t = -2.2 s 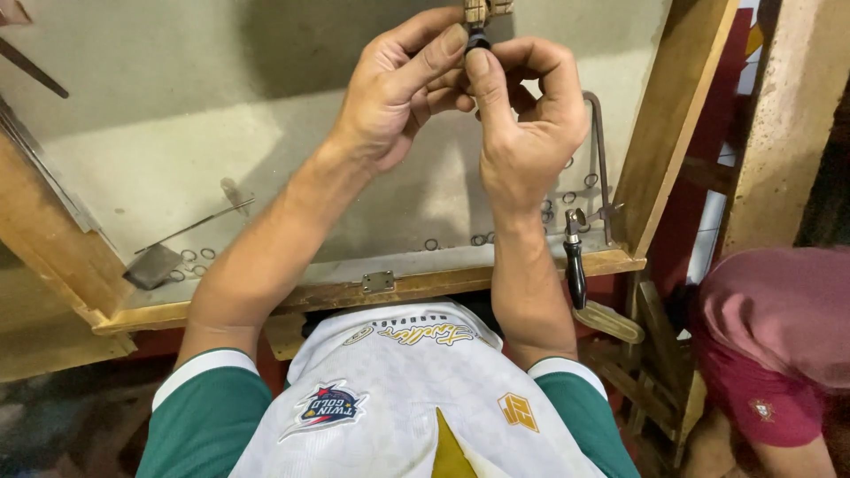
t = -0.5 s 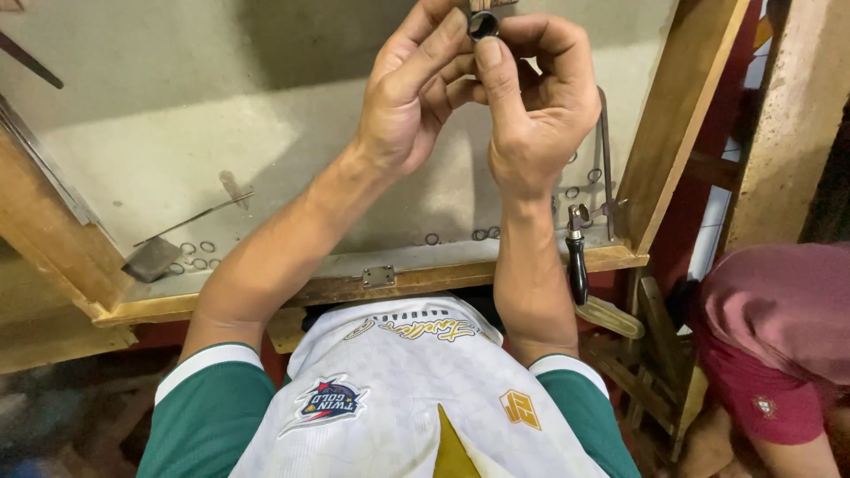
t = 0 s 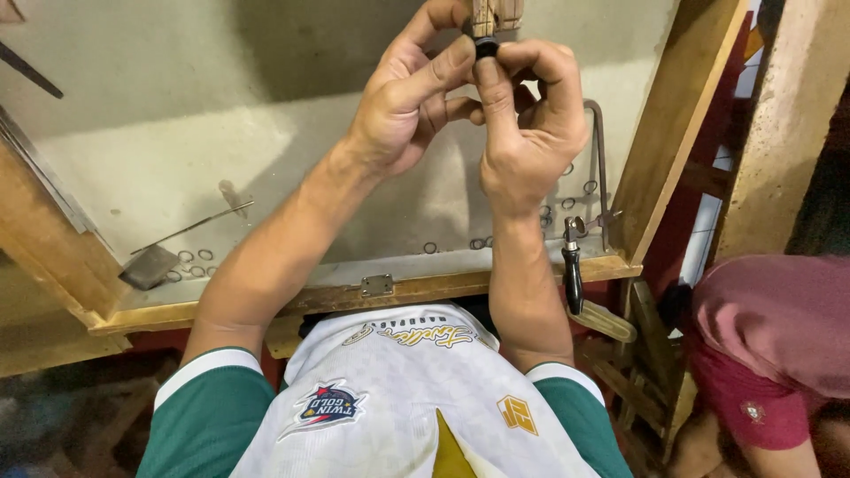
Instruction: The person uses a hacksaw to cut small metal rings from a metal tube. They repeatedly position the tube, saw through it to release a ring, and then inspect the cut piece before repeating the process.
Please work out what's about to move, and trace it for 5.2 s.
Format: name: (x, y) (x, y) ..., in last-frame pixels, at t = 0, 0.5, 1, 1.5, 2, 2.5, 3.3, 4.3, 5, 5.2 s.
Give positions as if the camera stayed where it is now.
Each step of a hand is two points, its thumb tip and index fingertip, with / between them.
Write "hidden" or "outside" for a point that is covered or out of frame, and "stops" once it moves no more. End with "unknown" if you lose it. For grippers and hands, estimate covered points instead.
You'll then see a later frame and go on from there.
jeweler's hacksaw with black handle: (598, 218) (598, 218) (598, 218) (598, 218) (598, 218) (598, 218) (599, 217) (562, 136) (558, 116) (534, 138)
left hand: (469, 50)/(474, 26) (468, 51)/(461, 26) (463, 71)/(466, 56) (457, 55)/(463, 58) (458, 51)/(452, 68) (456, 45)/(464, 48) (462, 50)/(458, 43) (460, 44)/(471, 27) stops
right hand: (486, 62)/(504, 55) (485, 61)/(506, 56) (490, 68)/(501, 68) (471, 73)/(498, 62) (480, 66)/(500, 57) (486, 67)/(510, 57) (558, 241)/(585, 228) (505, 147)/(533, 109) (503, 137)/(526, 90) (482, 158)/(509, 112)

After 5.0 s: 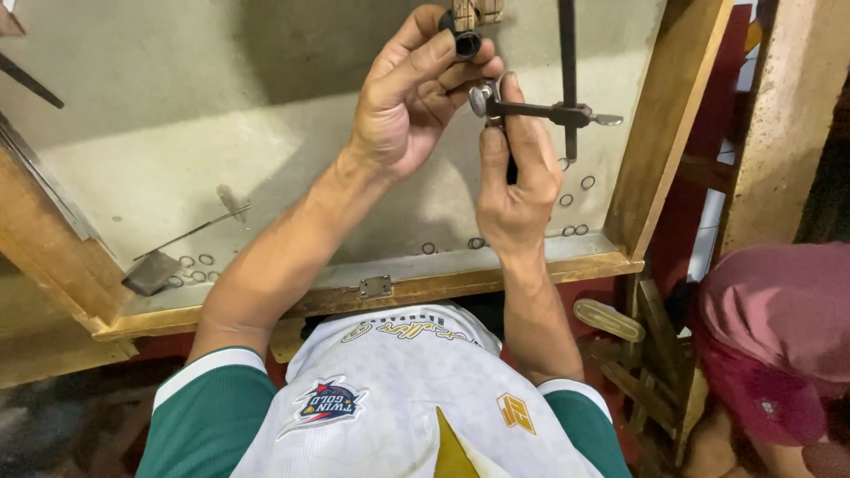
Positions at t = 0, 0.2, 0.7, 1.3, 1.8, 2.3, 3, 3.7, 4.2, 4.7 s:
jeweler's hacksaw with black handle: (551, 113) (528, 136) (502, 149) (483, 145) (481, 147) (481, 148) (483, 167) (489, 178) (484, 165) (490, 123)
left hand: (451, 45)/(453, 27) (447, 44)/(455, 25) (450, 43)/(458, 30) (430, 39)/(473, 40) (426, 39)/(481, 40) (444, 45)/(462, 33) (447, 46)/(463, 25) stops
right hand: (494, 135)/(516, 87) (474, 156)/(499, 110) (464, 162)/(485, 126) (455, 160)/(476, 125) (454, 161)/(468, 131) (454, 161)/(471, 129) (458, 180)/(474, 149) (459, 189)/(478, 155) (457, 179)/(480, 143) (457, 155)/(475, 115)

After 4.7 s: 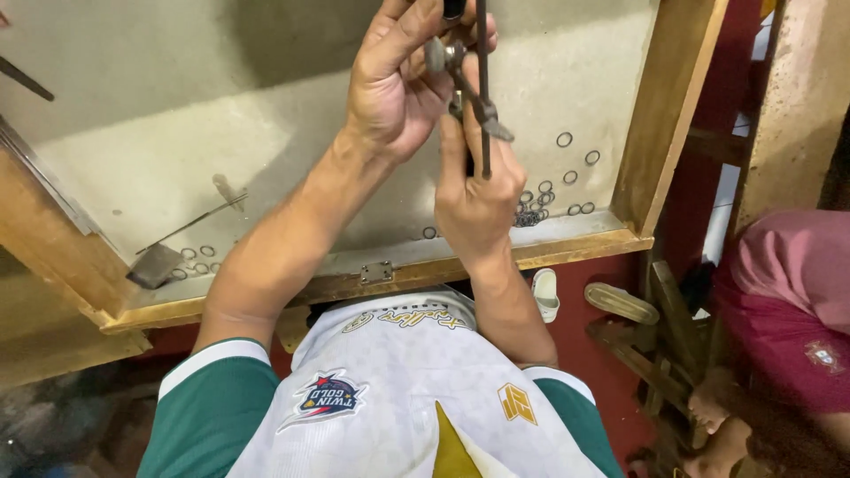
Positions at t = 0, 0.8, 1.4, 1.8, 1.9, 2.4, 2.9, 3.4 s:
jeweler's hacksaw with black handle: (479, 96) (479, 95) (479, 147) (479, 129) (485, 143) (491, 204) (477, 203) (646, 172)
small dark metal ring: hidden hidden hidden hidden hidden (455, 128) (448, 177) (450, 181)
left hand: (431, 9)/outside (433, 11)/outside (434, 9)/outside (432, 15)/outside (435, 29)/outside (436, 131)/(443, 116) (441, 185)/(439, 187) (452, 199)/(449, 180)
right hand: (448, 133)/(463, 89) (446, 132)/(464, 89) (454, 167)/(466, 131) (455, 162)/(470, 123) (457, 176)/(475, 134) (455, 223)/(477, 191) (441, 239)/(455, 214) (569, 232)/(597, 215)

